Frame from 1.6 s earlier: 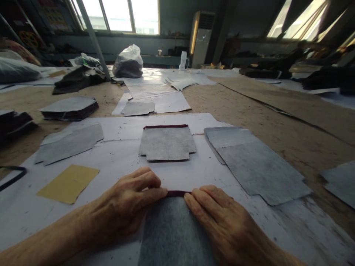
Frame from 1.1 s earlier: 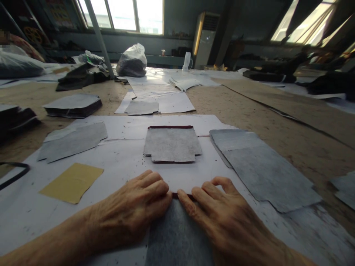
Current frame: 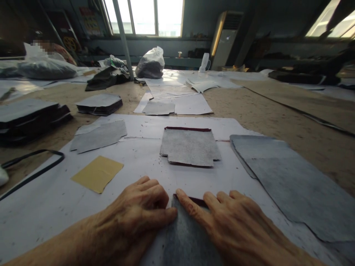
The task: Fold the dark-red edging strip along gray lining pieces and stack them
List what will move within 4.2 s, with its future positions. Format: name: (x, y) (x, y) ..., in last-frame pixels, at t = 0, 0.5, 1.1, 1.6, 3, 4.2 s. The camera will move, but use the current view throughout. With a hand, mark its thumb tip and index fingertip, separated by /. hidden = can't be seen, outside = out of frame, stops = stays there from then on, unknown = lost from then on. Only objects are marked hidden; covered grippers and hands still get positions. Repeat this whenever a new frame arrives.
gray lining piece with dark-red edge: (194, 240) (193, 239) (196, 248) (226, 257) (246, 259) (248, 263)
left hand: (157, 220)/(178, 224) (161, 217)/(169, 216) (160, 217)/(169, 210) (164, 208)/(170, 190) (253, 226)/(279, 226) (253, 233)/(272, 224)
right hand: (219, 219)/(187, 194) (218, 217)/(184, 193) (220, 219)/(182, 192) outside/(307, 251) outside/(280, 229) outside/(288, 244)

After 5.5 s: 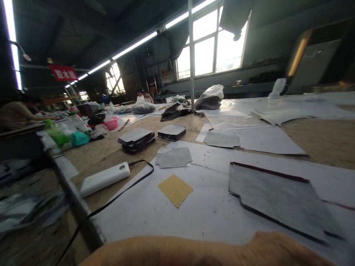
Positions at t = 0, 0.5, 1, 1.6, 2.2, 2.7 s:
gray lining piece with dark-red edge: hidden hidden outside (315, 237) (269, 197) (271, 198)

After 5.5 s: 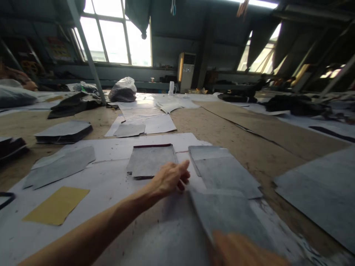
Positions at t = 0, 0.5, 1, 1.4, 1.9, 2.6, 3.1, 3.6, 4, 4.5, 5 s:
gray lining piece with dark-red edge: hidden (168, 246) (178, 245) (176, 242) (164, 241) (157, 238) (159, 234) (154, 233) (152, 237) (182, 241) (204, 243)
left hand: (187, 165)/(189, 180) (158, 209)/(171, 202) (155, 206)/(174, 211) (156, 211)/(175, 211) (156, 213)/(172, 211) (145, 212)/(161, 210) (132, 224)/(150, 222) (132, 241)/(148, 230) (129, 237)/(146, 228) (143, 226)/(158, 216) (199, 212)/(215, 211)

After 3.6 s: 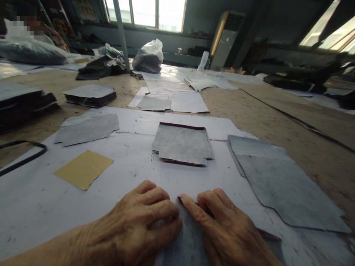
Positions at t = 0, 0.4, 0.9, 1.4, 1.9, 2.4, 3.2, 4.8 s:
gray lining piece with dark-red edge: (191, 242) (190, 247) (227, 265) outside outside outside outside hidden
left hand: (164, 245)/(183, 234) (162, 241)/(183, 234) (177, 229)/(200, 223) (257, 233)/(282, 239) (284, 257)/(284, 241) (262, 249)/(273, 235) (235, 235)/(250, 230) unknown
right hand: (202, 223)/(183, 198) (198, 224)/(180, 200) outside outside/(296, 257) outside/(282, 242) outside/(301, 244) outside/(270, 232) unknown

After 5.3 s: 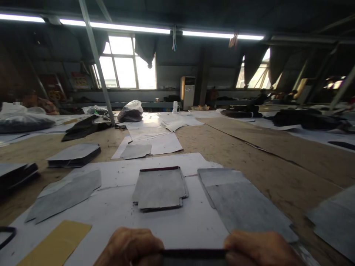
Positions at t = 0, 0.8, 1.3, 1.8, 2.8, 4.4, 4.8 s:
gray lining piece with dark-red edge: hidden (160, 201) (159, 189) stops
gray lining piece with dark-red edge: (244, 202) (244, 202) (244, 202) (244, 202) (240, 196) outside outside

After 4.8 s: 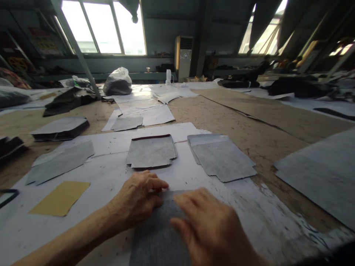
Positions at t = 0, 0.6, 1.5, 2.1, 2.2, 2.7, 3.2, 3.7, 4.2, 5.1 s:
gray lining piece with dark-red edge: (164, 233) (175, 229) (163, 231) (155, 228) (154, 228) (152, 225) (148, 225) (150, 227) (177, 223) (199, 223)
left hand: (158, 198)/(169, 193) (158, 200)/(174, 201) (150, 203)/(166, 202) (149, 208)/(158, 210) (146, 209)/(157, 208) (134, 207)/(149, 199) (119, 221)/(138, 212) (119, 223)/(139, 212) (136, 213)/(151, 202) (196, 198)/(211, 201)

